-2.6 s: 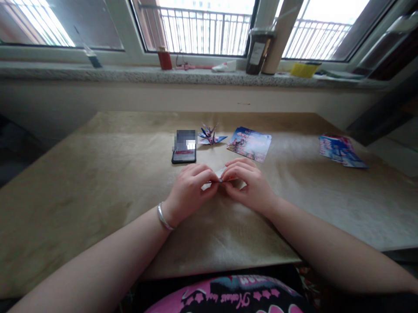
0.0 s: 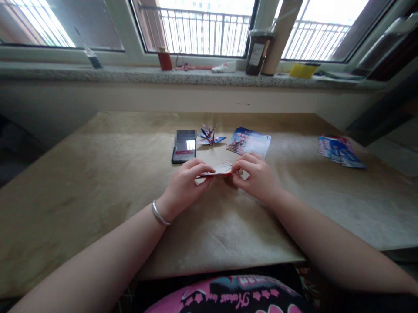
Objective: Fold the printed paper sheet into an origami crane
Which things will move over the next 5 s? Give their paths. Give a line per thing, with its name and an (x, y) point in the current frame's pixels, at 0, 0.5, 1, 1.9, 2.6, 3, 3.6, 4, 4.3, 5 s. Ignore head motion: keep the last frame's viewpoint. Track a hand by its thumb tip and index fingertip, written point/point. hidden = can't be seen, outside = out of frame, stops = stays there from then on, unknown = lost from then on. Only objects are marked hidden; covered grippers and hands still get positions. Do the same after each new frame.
printed paper sheet: (221, 170) (221, 164) (217, 164) (222, 168) (217, 173) (215, 174) stops
left hand: (211, 178)/(215, 174) (206, 168)/(208, 166) (202, 169)/(203, 158) (210, 178)/(215, 175) (203, 171)/(205, 165) (208, 176)/(202, 174) (216, 194)/(224, 191) (218, 198)/(227, 194) (218, 200)/(227, 195) (218, 203)/(230, 193)
right hand: (235, 174)/(234, 175) (236, 170)/(234, 172) (234, 169)/(231, 170) (232, 177)/(230, 179) (234, 183)/(232, 186) (236, 183)/(234, 186) (236, 180)/(234, 183) (234, 179)/(231, 180) (233, 178)/(230, 179) (233, 173)/(231, 173)

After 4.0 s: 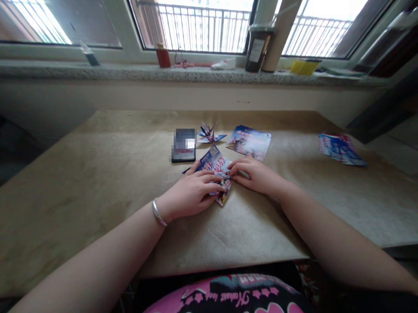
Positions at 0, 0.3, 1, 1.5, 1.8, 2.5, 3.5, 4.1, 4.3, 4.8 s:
left hand: (217, 196)/(227, 193) (217, 198)/(227, 194) (218, 201)/(230, 191) (218, 206)/(232, 190) (216, 205)/(228, 195) (217, 205)/(230, 194) (219, 206)/(227, 188) (219, 200)/(223, 176) (218, 197)/(220, 175) (216, 193)/(216, 172)
right hand: (234, 177)/(231, 179) (233, 176)/(230, 178) (233, 171)/(230, 171) (234, 166)/(235, 166) (234, 165)/(235, 167) (231, 164)/(236, 164) (230, 172)/(232, 168) (233, 175)/(232, 171) (232, 175)/(232, 171) (233, 176)/(231, 176)

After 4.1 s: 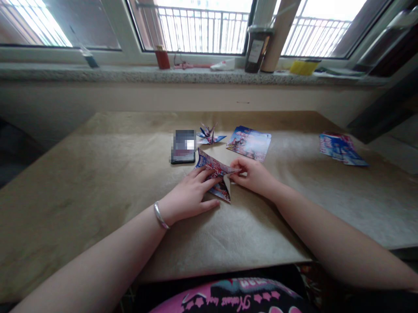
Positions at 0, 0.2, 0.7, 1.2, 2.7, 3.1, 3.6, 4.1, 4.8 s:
left hand: (219, 202)/(223, 178) (218, 200)/(220, 177) (216, 195)/(216, 175) (209, 185)/(217, 159) (214, 188)/(217, 155) (216, 189)/(219, 158) (215, 184)/(215, 159) (217, 182)/(216, 168) (216, 179)/(218, 174)
right hand: (232, 177)/(232, 173) (232, 177)/(232, 173) (233, 178)/(230, 178) (230, 180)/(225, 179) (228, 175)/(228, 173) (227, 177)/(226, 176) (229, 181)/(223, 176) (223, 179)/(224, 177) (230, 173)/(227, 173)

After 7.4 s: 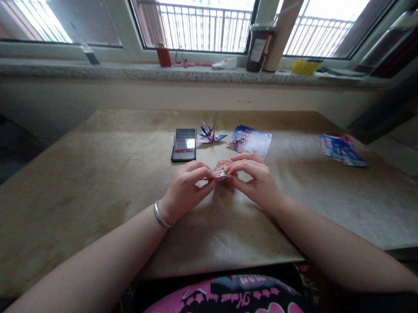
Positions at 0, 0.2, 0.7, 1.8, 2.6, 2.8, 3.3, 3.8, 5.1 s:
left hand: (216, 180)/(215, 181) (218, 181)/(217, 180) (219, 181)/(218, 180) (219, 181)/(216, 186) (220, 182)/(216, 186) (220, 181)/(216, 186) (218, 179)/(213, 184) (217, 179)/(213, 184) (205, 165)/(207, 164)
right hand: (230, 176)/(228, 177) (227, 178)/(226, 178) (226, 178)/(225, 179) (226, 181)/(224, 183) (226, 181)/(226, 183) (227, 180)/(226, 182) (228, 177)/(227, 179) (230, 177)/(228, 179) (238, 169)/(236, 170)

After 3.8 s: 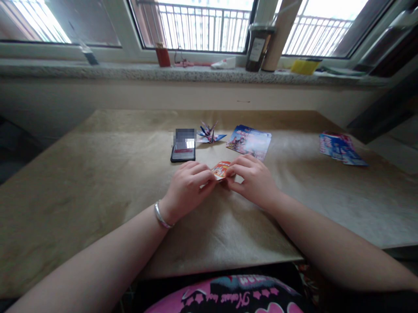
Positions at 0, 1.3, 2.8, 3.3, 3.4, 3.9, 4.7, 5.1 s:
left hand: (216, 179)/(213, 184) (204, 165)/(206, 164) (207, 171)/(210, 168) (205, 175)/(200, 163) (205, 175)/(198, 166) (212, 186)/(212, 184) (216, 193)/(221, 190) (209, 190)/(222, 191)
right hand: (229, 177)/(228, 178) (237, 169)/(235, 170) (231, 176)/(229, 179) (232, 183)/(229, 187) (231, 183)/(229, 187) (233, 182)/(226, 180) (234, 174)/(232, 175) (231, 171)/(231, 172)

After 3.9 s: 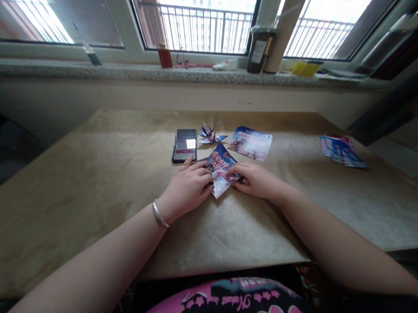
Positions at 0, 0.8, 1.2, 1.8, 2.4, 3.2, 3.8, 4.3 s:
left hand: (214, 187)/(214, 185) (218, 194)/(223, 191) (211, 191)/(224, 192) (212, 194)/(224, 197) (216, 197)/(227, 193) (217, 201)/(228, 189) stops
right hand: (235, 183)/(227, 180) (236, 175)/(233, 176) (233, 172)/(233, 173) (234, 170)/(232, 172) (233, 169)/(231, 165) (234, 163)/(237, 165) (232, 169)/(234, 167) (234, 166)/(234, 162)

